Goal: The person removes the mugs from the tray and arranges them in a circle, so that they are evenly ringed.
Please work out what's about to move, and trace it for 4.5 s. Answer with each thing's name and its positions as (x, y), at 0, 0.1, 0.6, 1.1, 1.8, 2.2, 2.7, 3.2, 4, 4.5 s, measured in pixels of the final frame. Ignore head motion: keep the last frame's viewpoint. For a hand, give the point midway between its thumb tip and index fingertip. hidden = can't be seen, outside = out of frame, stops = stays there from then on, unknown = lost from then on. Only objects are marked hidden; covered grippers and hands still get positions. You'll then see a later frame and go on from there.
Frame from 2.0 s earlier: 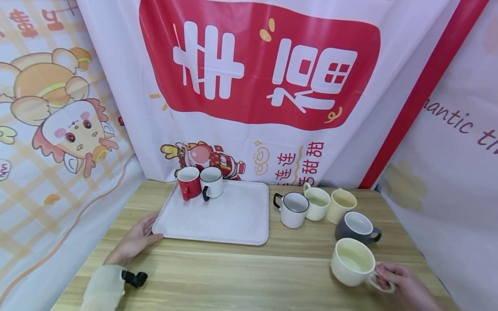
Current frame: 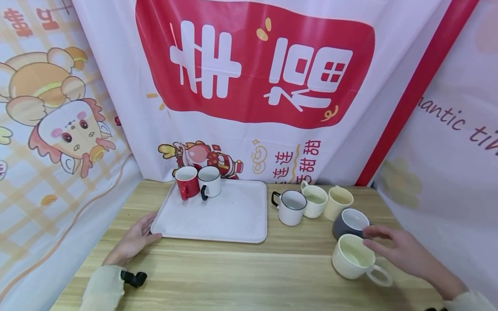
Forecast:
white mug with black rim and handle: (209, 181) (209, 181) (209, 181) (209, 181) (209, 181) (209, 180) (208, 189) (211, 203) (251, 216) (282, 238)
right hand: (357, 237) (347, 231) (281, 215) (233, 210) (204, 196) (197, 192) (200, 197) (208, 208) (247, 229) (280, 254)

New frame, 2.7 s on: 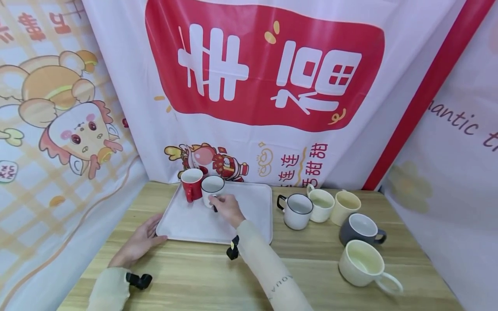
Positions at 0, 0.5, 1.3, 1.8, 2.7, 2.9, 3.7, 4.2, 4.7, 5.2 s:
white mug with black rim and handle: (213, 191) (217, 205) (258, 219) (290, 243) (324, 259) stops
right hand: (206, 199) (213, 211) (253, 232) (287, 258) (319, 278) (319, 278) (325, 274) (274, 226) (222, 203) (194, 195)

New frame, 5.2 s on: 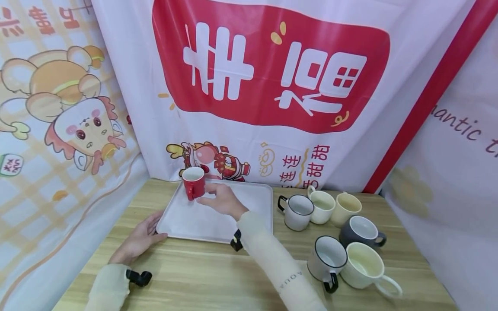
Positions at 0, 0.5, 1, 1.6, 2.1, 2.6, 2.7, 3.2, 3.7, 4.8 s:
red mug: (194, 182) (194, 182) (193, 185) (196, 208) (211, 220) (248, 220) (257, 222) (283, 234) (289, 239) (286, 241)
right hand: (196, 193) (186, 195) (185, 195) (195, 213) (212, 224) (243, 231) (249, 232) (273, 243) (279, 247) (282, 235)

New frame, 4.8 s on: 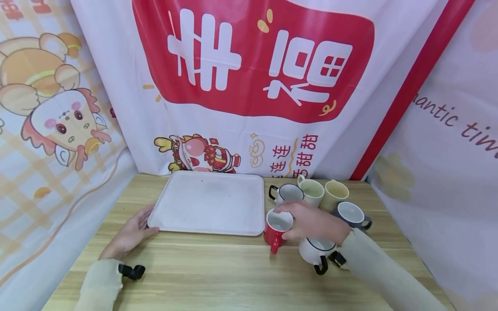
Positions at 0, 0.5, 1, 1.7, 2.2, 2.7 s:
red mug: (278, 230) (276, 232) (283, 228) (288, 226) stops
right hand: (273, 224) (268, 226) (273, 223) (280, 218) (287, 216) (310, 234)

